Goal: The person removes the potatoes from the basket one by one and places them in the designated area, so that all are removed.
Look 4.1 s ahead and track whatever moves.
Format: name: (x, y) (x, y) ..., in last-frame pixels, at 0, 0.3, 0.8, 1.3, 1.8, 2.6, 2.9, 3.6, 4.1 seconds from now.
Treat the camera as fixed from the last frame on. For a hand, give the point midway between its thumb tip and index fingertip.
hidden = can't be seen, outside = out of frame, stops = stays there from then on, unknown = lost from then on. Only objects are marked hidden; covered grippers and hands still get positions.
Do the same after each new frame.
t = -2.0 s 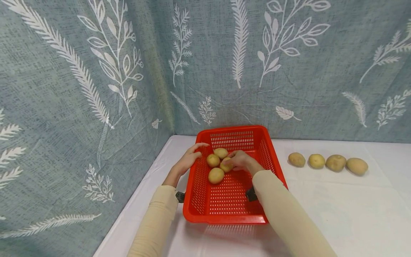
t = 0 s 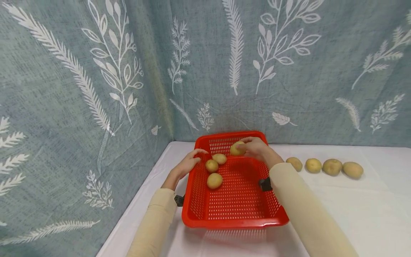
yellow-brown potato: (237, 149) (241, 146) (251, 140) (268, 136) (282, 139) (301, 153) (305, 162) (301, 178) (297, 181)
right hand: (229, 144) (232, 141) (243, 135) (259, 130) (273, 133) (290, 148) (293, 156) (290, 172) (287, 175)

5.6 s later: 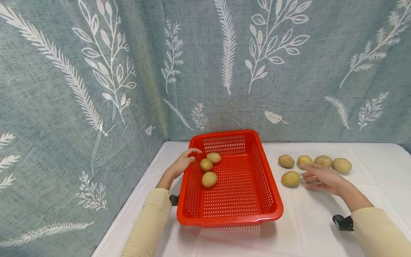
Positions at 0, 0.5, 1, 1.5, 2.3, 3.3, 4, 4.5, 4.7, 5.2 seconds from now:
right hand: (292, 166) (296, 151) (294, 137) (283, 129) (259, 124) (225, 130) (212, 139) (207, 146) (208, 149) (208, 154)

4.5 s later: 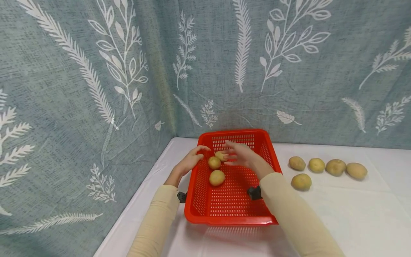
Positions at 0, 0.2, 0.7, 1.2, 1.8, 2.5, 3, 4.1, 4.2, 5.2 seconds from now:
large oval yellow potato: (217, 178) (217, 178) (217, 178) (217, 178) (217, 178) (217, 180) (216, 181) (222, 176) (222, 176) (236, 154)
right hand: (216, 144) (217, 147) (217, 153) (211, 158) (209, 164) (206, 175) (206, 176) (211, 172) (211, 172) (225, 151)

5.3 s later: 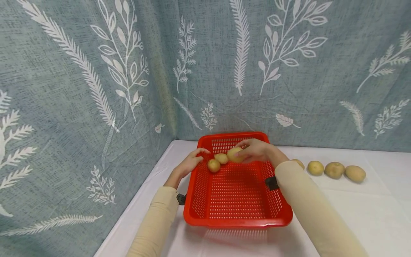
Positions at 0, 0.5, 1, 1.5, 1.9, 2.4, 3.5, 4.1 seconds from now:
large oval yellow potato: (236, 155) (247, 146) (259, 142) (276, 147) (290, 152) (302, 161) (321, 180) (321, 185)
right hand: (226, 151) (237, 142) (249, 139) (266, 143) (280, 148) (291, 157) (311, 175) (310, 180)

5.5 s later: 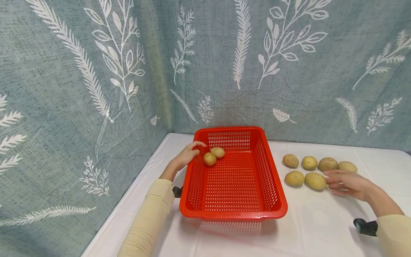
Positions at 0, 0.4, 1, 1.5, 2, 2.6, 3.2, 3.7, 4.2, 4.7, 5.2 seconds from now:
right hand: (315, 174) (318, 173) (317, 159) (302, 143) (289, 131) (275, 122) (258, 121) (241, 124) (229, 129) (222, 133) (218, 137)

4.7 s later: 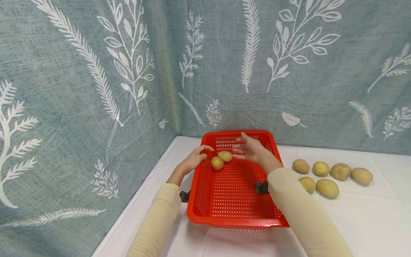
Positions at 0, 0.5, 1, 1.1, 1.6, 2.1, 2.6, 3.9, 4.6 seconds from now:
small pale oval potato: (225, 156) (225, 156) (225, 156) (225, 156) (225, 156) (225, 156) (223, 156) (222, 155) (233, 152)
right hand: (229, 136) (226, 141) (227, 143) (227, 144) (225, 145) (220, 147) (216, 151) (213, 153) (224, 148)

